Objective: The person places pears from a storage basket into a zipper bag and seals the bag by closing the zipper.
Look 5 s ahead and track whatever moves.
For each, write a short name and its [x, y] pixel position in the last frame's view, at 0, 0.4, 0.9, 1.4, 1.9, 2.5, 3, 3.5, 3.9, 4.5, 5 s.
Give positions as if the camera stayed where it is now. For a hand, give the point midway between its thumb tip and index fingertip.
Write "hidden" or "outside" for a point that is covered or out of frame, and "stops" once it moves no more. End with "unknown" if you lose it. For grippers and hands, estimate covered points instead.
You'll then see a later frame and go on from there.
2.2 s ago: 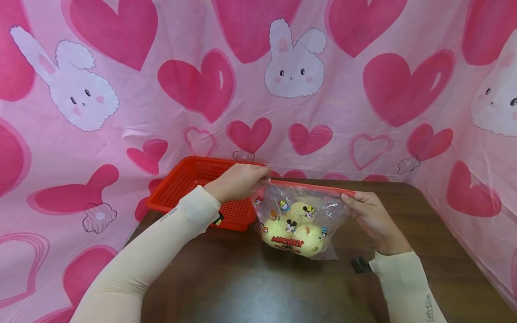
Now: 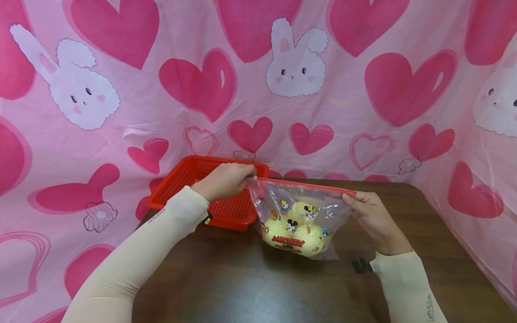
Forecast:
clear Mickey zipper bag of pears: [299, 219] [298, 219] [298, 219] [298, 222] [301, 221] [305, 220] [307, 227] [309, 235] [307, 242] [307, 261] [308, 254]
left hand: [254, 184] [251, 183] [249, 185] [250, 193] [252, 189] [256, 186] [257, 195] [253, 198] [251, 205] [256, 210] [263, 198]
right hand: [341, 199] [341, 199] [341, 200] [340, 199] [345, 199] [356, 199] [363, 208] [369, 209] [370, 223] [369, 231] [361, 217]

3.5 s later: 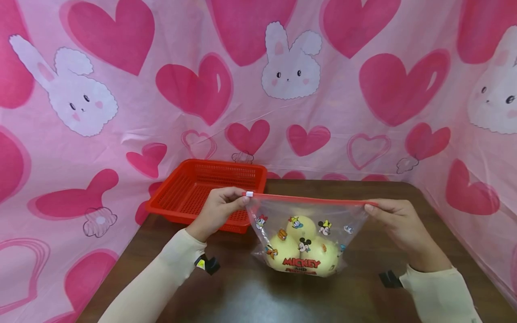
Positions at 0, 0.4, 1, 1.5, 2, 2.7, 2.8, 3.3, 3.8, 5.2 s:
clear Mickey zipper bag of pears: [305, 235] [303, 242] [304, 261] [306, 254] [303, 253] [304, 250] [304, 249] [306, 245] [306, 243] [306, 240]
left hand: [249, 200] [247, 207] [253, 211] [260, 199] [264, 199] [268, 194] [269, 193] [274, 197] [273, 190] unknown
right hand: [365, 208] [366, 222] [365, 231] [358, 217] [352, 215] [345, 208] [344, 208] [340, 205] [338, 206] unknown

